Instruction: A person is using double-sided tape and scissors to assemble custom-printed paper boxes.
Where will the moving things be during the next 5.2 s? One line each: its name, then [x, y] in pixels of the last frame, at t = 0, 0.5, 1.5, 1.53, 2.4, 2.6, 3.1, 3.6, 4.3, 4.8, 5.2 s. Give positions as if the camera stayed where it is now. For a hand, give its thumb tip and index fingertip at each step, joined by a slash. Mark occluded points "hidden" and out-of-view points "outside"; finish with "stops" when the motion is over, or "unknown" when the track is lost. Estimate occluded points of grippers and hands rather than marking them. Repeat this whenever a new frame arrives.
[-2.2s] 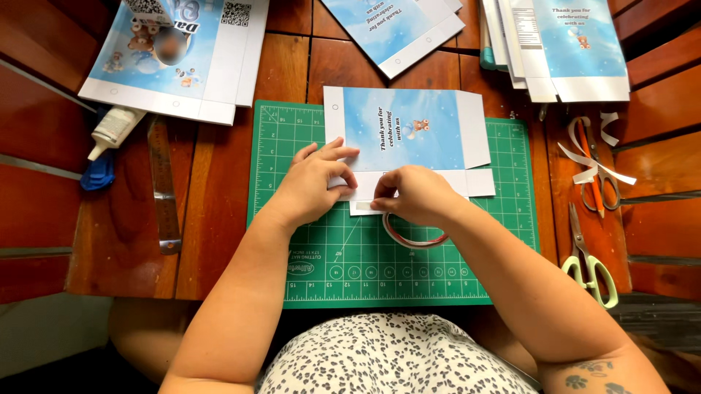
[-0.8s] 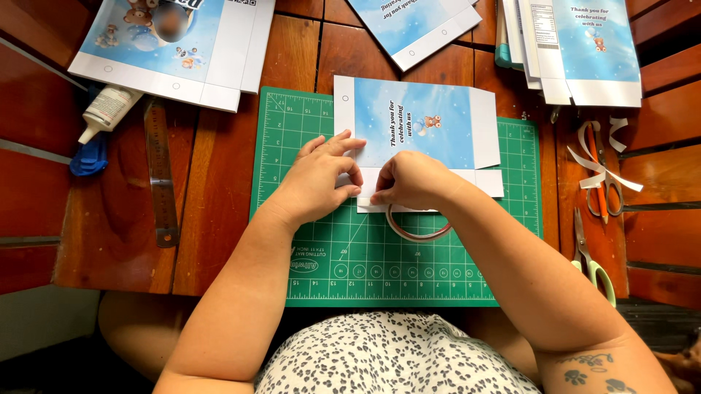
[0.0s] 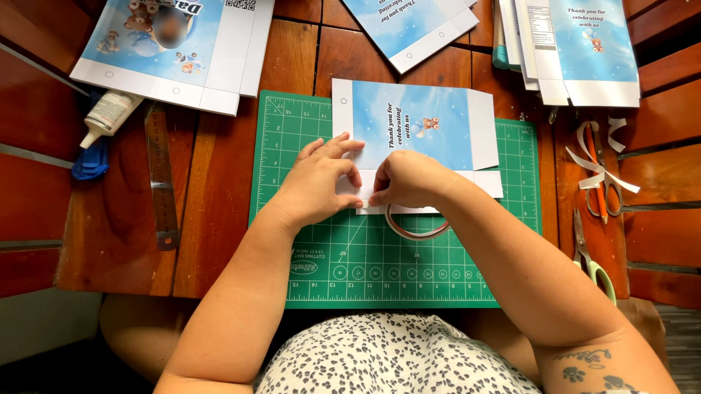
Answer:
roll of double-sided tape: [418, 213] [418, 213] [421, 217] [420, 215] [516, 210] hidden hidden hidden [533, 209] [530, 205] [529, 202]
left hand: [363, 207]/[356, 192] [364, 208]/[355, 191] [365, 208]/[356, 189] [365, 208]/[356, 189] [366, 208]/[358, 190] [366, 208]/[358, 190] [367, 209]/[357, 190] [367, 209]/[357, 190] [397, 210]/[373, 184] [460, 205]/[438, 164] [473, 204]/[452, 165]
right hand: [375, 200]/[380, 202] [374, 200]/[379, 201] [385, 192]/[386, 200] [389, 190]/[390, 199] [483, 196]/[484, 202] [480, 195]/[482, 199] [477, 196]/[483, 200] [476, 196]/[483, 199] [477, 195]/[485, 196] [472, 196]/[488, 192] [487, 191]/[490, 196]

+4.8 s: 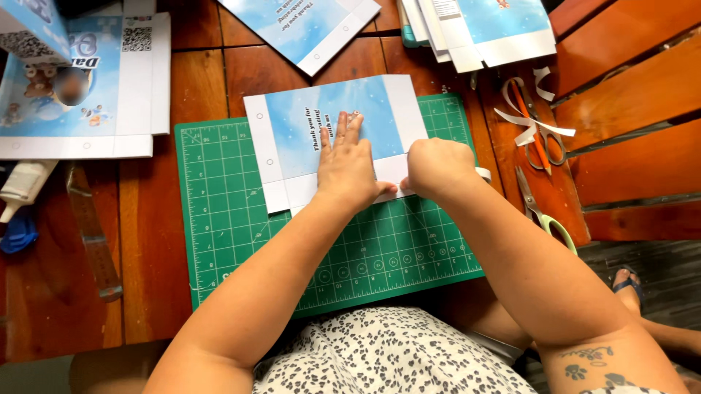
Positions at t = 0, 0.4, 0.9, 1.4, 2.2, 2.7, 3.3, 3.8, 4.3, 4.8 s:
roll of double-sided tape: [462, 177] [457, 175] [450, 172] [443, 168] [425, 152] [426, 152] [425, 150] [425, 149] [426, 150] [346, 103]
green-handled scissors: [537, 213] [537, 213] [537, 213] [537, 213] [473, 251] [435, 236] [435, 233] [435, 230] [434, 230] [509, 195]
left hand: [396, 193]/[367, 157] [410, 188]/[383, 155] [410, 187]/[391, 161] [421, 183]/[414, 174] [416, 178]/[407, 173] [417, 177]/[409, 171] [417, 176]/[410, 171] [418, 176]/[410, 172] [419, 177]/[410, 171] [353, 131]/[346, 129]
right hand: [405, 181]/[421, 174] [416, 173]/[422, 177] [423, 170]/[424, 173] [480, 153]/[487, 136] [467, 278]/[479, 238] [425, 263]/[444, 229] [422, 260]/[443, 227] [422, 259]/[442, 225] [424, 253]/[439, 224] [499, 211]/[513, 192]

